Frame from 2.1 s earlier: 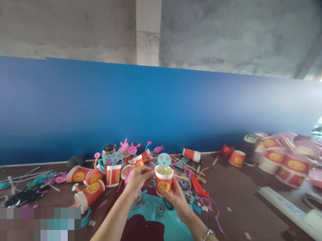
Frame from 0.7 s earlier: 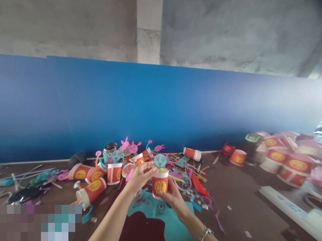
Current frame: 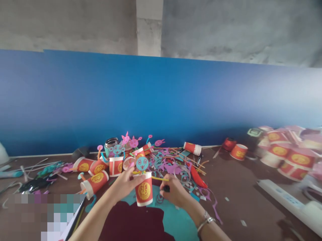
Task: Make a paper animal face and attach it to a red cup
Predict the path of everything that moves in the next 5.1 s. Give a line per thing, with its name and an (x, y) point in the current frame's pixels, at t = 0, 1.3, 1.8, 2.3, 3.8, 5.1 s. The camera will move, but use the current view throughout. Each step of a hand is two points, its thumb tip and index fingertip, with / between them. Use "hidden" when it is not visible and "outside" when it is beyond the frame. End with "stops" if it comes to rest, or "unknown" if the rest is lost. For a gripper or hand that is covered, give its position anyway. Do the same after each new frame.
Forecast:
red paper cup with teal animal face and straw arms: (144, 190) (144, 219) (150, 227) (125, 226) (141, 220) (141, 220)
small white tape roll: (160, 199) hidden hidden hidden hidden (172, 163)
small teal paper ear: hidden hidden hidden hidden (150, 173) (147, 161)
left hand: (145, 175)/(144, 172) (147, 199)/(144, 205) (152, 188)/(147, 196) (132, 186)/(136, 188) unknown
right hand: (163, 191)/(161, 191) (160, 183)/(158, 187) (156, 181)/(158, 192) (154, 197)/(152, 192) (156, 172)/(153, 171) (176, 171)/(173, 172)

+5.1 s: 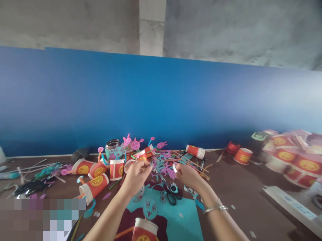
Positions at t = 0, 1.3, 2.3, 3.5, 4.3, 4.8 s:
small white tape roll: (176, 167) (159, 166) (164, 174) hidden hidden hidden
small teal paper ear: (150, 165) (155, 170) (152, 166) (154, 171) stops
left hand: (153, 167)/(153, 170) (158, 171)/(158, 174) (153, 163)/(152, 171) (155, 166)/(155, 176) stops
right hand: (179, 175)/(176, 176) (163, 175)/(160, 178) (167, 176)/(167, 181) (157, 172)/(157, 177) (160, 174)/(158, 178) (159, 174)/(158, 177)

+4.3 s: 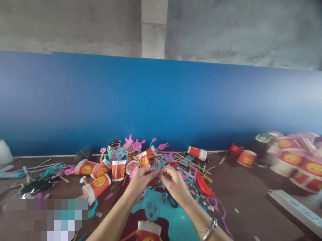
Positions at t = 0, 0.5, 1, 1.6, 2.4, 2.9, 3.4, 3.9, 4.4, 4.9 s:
small teal paper ear: (158, 172) (157, 173) (159, 173) (158, 173) (159, 171) (160, 171) (160, 171) (159, 172) (156, 175) (152, 187)
left hand: (160, 171)/(157, 180) (159, 168)/(156, 178) (162, 172)/(156, 181) (159, 171)/(158, 178) (158, 171)/(158, 179) (158, 173)/(160, 178) (159, 174)/(161, 179) (159, 172)/(159, 178) (156, 179)/(155, 184) (145, 208)/(151, 194)
right hand: (162, 175)/(160, 180) (161, 176)/(160, 179) (161, 176)/(161, 180) (164, 176)/(163, 179) (164, 172)/(162, 175) (163, 173)/(160, 176) (163, 173)/(160, 177) (166, 172)/(164, 177) (161, 177)/(157, 175) (158, 190)/(155, 192)

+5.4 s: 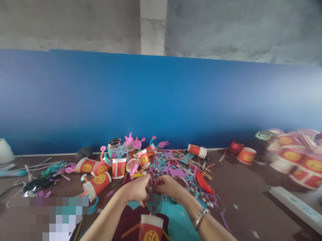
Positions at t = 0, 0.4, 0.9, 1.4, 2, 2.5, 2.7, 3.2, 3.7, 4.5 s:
small white tape roll: hidden hidden hidden hidden hidden hidden hidden (172, 182) (162, 163) (160, 163)
left hand: (147, 202)/(151, 188) (145, 200)/(150, 187) (145, 199)/(150, 186) (143, 193)/(146, 190) (142, 190)/(144, 187) (142, 202)/(148, 189) (140, 197)/(146, 187) (140, 197)/(145, 195) (150, 170)/(153, 170) (157, 177)/(163, 167)
right hand: (156, 191)/(154, 191) (155, 190)/(154, 190) (156, 190)/(154, 190) (157, 193)/(153, 185) (162, 182)/(156, 181) (170, 181)/(167, 183) (174, 183)/(172, 186) (178, 191)/(174, 190) (165, 169)/(165, 172) (163, 170)/(157, 167)

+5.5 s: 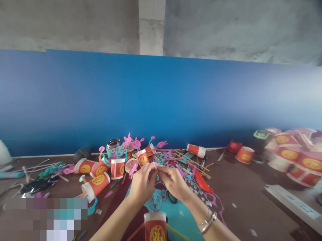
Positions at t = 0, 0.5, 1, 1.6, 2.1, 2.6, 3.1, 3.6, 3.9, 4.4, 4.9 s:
small white tape roll: (159, 166) (164, 170) hidden hidden hidden hidden (169, 182) hidden hidden hidden hidden
small teal paper ear: (155, 168) (146, 159) (152, 164) (156, 167) (157, 169) (157, 169) (160, 168) (157, 168) (158, 168) (159, 168) (157, 172)
left hand: (155, 171)/(157, 176) (149, 160)/(149, 167) (151, 166)/(157, 167) (155, 172)/(153, 157) (155, 176)/(156, 159) (154, 174)/(155, 157) (161, 171)/(160, 168) (157, 166)/(155, 172) (156, 169)/(158, 173) (157, 169)/(159, 172) (154, 178)/(158, 178)
right hand: (158, 172)/(153, 178) (167, 173)/(162, 175) (159, 165)/(159, 169) (160, 169)/(158, 172) (160, 171)/(158, 174) (161, 171)/(157, 165) (163, 165)/(162, 169) (163, 168)/(160, 170) (161, 169)/(159, 171) (164, 168)/(162, 171) (162, 174)/(156, 170)

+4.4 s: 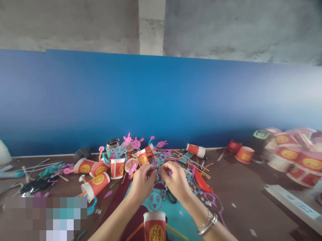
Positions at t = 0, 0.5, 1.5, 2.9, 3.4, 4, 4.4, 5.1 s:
red paper cup with teal animal face and straw arms: (155, 229) (155, 229) (156, 226) (164, 221) (165, 227) (161, 230) (163, 229) (163, 227)
small teal paper ear: (158, 168) (156, 171) (160, 184) (160, 178) (159, 184) (157, 187) (158, 185) (159, 183)
left hand: (156, 169)/(159, 172) (153, 178)/(157, 178) (153, 196)/(154, 171) (158, 183)/(151, 190) (154, 182)/(154, 192) (152, 185)/(153, 189) (151, 181)/(151, 191) (156, 186)/(153, 194)
right hand: (164, 168)/(161, 171) (162, 174)/(155, 170) (163, 185)/(162, 183) (160, 182)/(159, 177) (159, 187)/(162, 190) (159, 190)/(158, 191) (159, 187)/(160, 191) (159, 186)/(161, 190)

